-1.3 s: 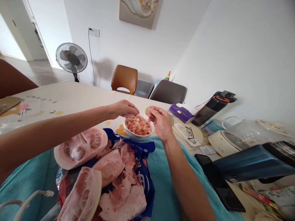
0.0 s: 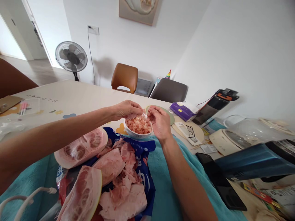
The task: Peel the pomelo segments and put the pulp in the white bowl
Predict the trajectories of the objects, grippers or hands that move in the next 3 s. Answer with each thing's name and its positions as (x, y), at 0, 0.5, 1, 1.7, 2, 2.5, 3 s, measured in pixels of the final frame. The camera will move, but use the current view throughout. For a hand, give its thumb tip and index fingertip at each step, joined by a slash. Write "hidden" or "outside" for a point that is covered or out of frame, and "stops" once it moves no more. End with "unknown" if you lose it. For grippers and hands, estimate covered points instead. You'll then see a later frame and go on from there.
small pink pomelo segment: (140, 115) (139, 114) (136, 115) (134, 116) stops
right hand: (149, 108)/(150, 108) (146, 112)/(143, 111) (147, 113)/(146, 112) (143, 117)/(143, 118) (145, 116)/(139, 115) (142, 117)/(141, 118) (146, 115)/(143, 115)

